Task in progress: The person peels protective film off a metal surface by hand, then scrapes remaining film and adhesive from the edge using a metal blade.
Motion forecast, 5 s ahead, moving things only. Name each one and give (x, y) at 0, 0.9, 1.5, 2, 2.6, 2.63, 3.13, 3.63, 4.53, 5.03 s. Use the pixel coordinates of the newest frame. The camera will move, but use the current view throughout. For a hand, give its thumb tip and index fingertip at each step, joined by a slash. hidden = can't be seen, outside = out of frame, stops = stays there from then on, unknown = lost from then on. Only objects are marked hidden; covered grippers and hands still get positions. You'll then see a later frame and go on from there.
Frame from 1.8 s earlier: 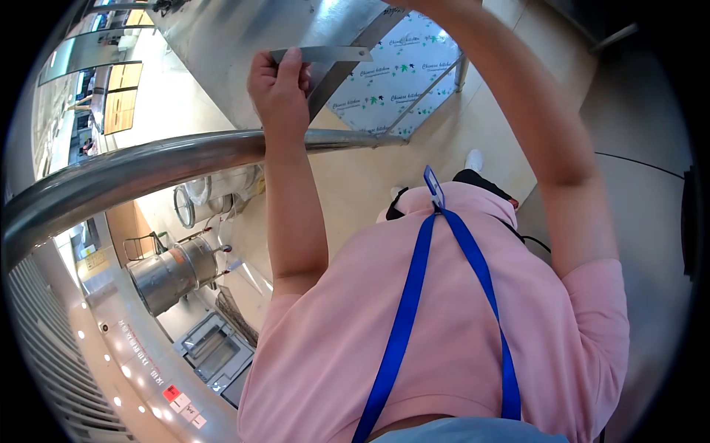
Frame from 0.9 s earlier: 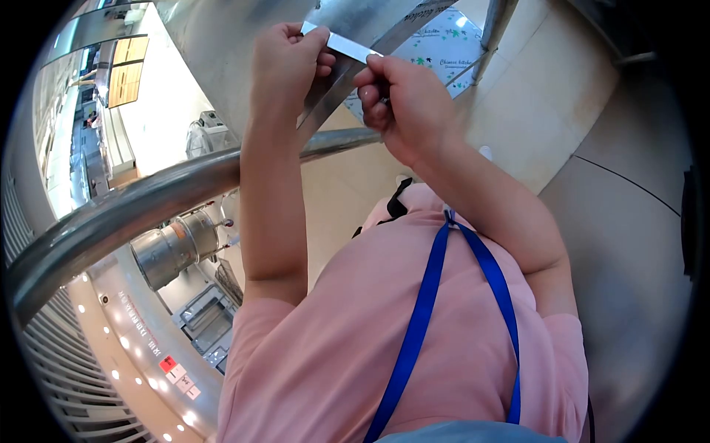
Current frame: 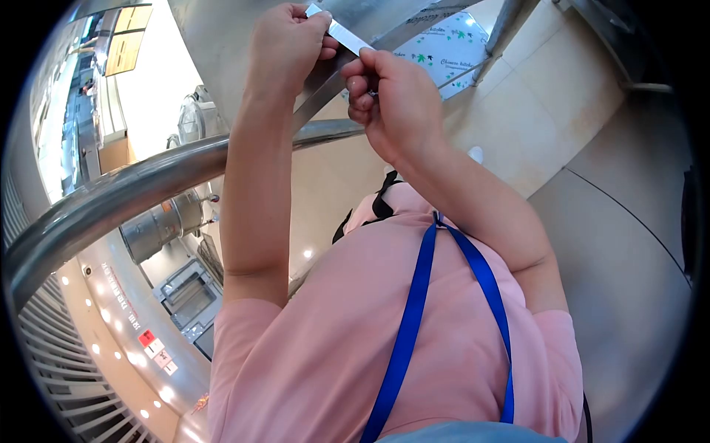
thin flat metal scraper blade: (342, 34) (338, 37) outside outside outside outside (250, 25) (266, 39) (298, 92) (313, 75)
left hand: (327, 13)/(318, 17) (320, 14)/(322, 17) outside outside outside outside (216, 39)/(222, 41) (221, 55)/(228, 57) (287, 82)/(277, 79) (298, 64)/(287, 59)
right hand: (369, 59)/(354, 71) (367, 57)/(350, 74) (433, 14)/(416, 29) outside outside outside outside outside (329, 104)/(329, 122) (342, 85)/(337, 103)

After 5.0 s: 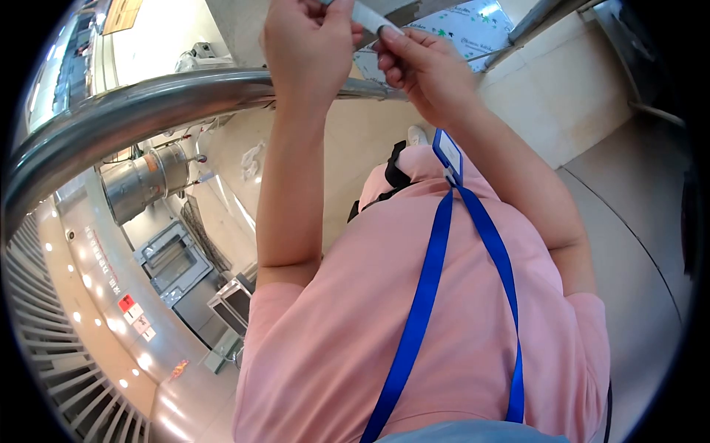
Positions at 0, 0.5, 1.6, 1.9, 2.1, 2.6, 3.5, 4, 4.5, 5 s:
thin flat metal scraper blade: (359, 12) (350, 3) (330, 24) (330, 19) (334, 10) (335, 17) (389, 26) (373, 5) (385, 3) (387, 6)
left hand: outside outside (323, 14)/(293, 10) (321, 5)/(305, 6) outside outside (404, 27)/(374, 14) (388, 1)/(348, 1) outside (402, 0)/outside
right hand: (390, 29)/(378, 47) (384, 28)/(372, 45) (371, 37)/(359, 53) (366, 31)/(358, 47) (362, 28)/(353, 44) (363, 29)/(352, 47) (408, 28)/(395, 41) (410, 13)/(396, 23) (422, 6)/(410, 20) (423, 6)/(414, 21)

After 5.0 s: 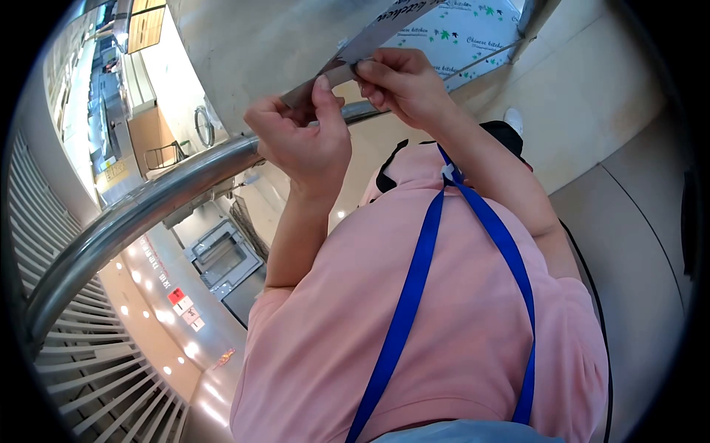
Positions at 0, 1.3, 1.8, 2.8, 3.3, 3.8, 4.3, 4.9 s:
thin flat metal scraper blade: (321, 84) (332, 73) (328, 80) (331, 73) (339, 67) (336, 71) (339, 59) (263, 83)
left hand: (326, 81)/(288, 96) (338, 68)/(300, 83) (333, 78)/(302, 91) (342, 68)/(299, 76) (351, 61)/(314, 69) (342, 73)/(315, 76) (349, 57)/(332, 65) (243, 92)/(238, 94)
right hand: (361, 64)/(359, 79) (368, 57)/(372, 75) (363, 72)/(361, 89) (369, 61)/(364, 80) (371, 64)/(363, 82) (376, 65)/(370, 81) (373, 62)/(362, 81) (386, 70)/(401, 52)

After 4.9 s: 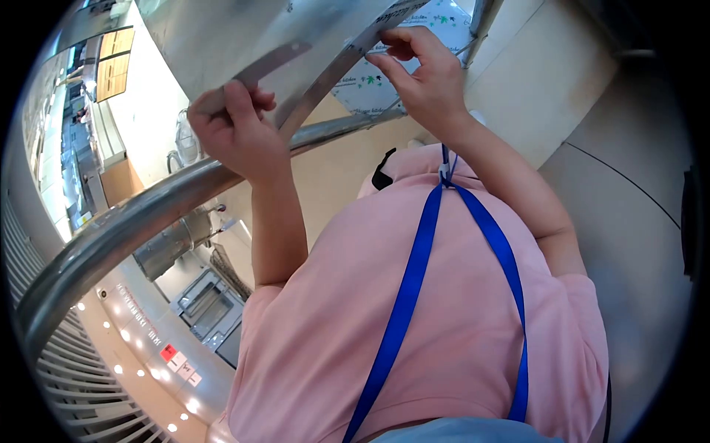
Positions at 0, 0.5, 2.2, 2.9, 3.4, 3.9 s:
right hand: (374, 56)/(386, 39) (361, 54)/(366, 49) (350, 33)/(350, 26) (363, 44)/(372, 36) unknown

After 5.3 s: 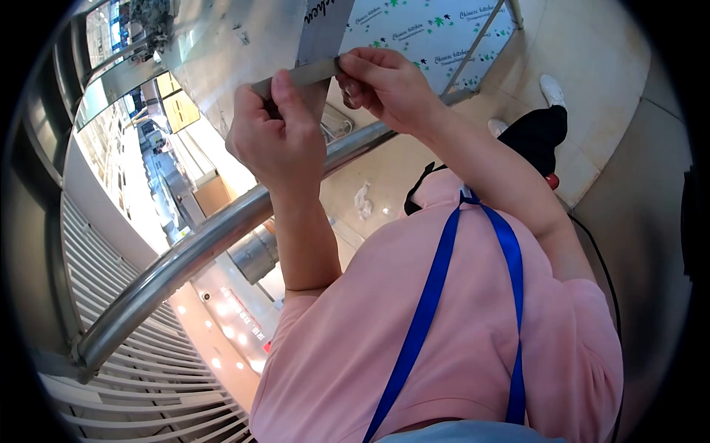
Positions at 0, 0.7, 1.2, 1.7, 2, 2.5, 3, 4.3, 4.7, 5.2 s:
thin flat metal scraper blade: (297, 76) (304, 99) (297, 88) (288, 84) (292, 82) (286, 80) (326, 102) (247, 122) stops
left hand: (282, 72)/(284, 100) (289, 93)/(287, 116) (281, 88)/(284, 112) (270, 84)/(272, 113) (274, 81)/(274, 116) (265, 87)/(268, 116) (298, 113)/(302, 130) (234, 151)/(249, 159) stops
right hand: (345, 58)/(337, 73) (347, 83)/(339, 103) (344, 63)/(339, 81) (335, 52)/(333, 74) (335, 47)/(333, 67) (325, 41)/(332, 61) (357, 61)/(354, 68) (263, 10)/(265, 1) (330, 81)/(340, 62) (345, 73)/(351, 68)

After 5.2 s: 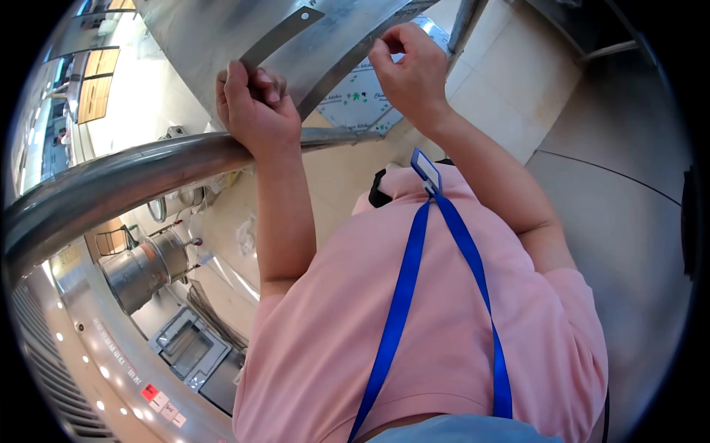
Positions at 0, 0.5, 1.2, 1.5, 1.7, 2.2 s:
thin flat metal scraper blade: (275, 39) (259, 34) (364, 66) (361, 53) (354, 54) (350, 50)
left hand: (230, 66)/(244, 79) (220, 63)/(233, 76) (347, 72)/(352, 90) (356, 59)/(356, 73) (350, 57)/(348, 70) (351, 43)/(344, 57)
right hand: (378, 46)/(384, 45) outside (396, 55)/(391, 63) (396, 42)/(386, 46) (384, 43)/(375, 46) (380, 42)/(374, 50)

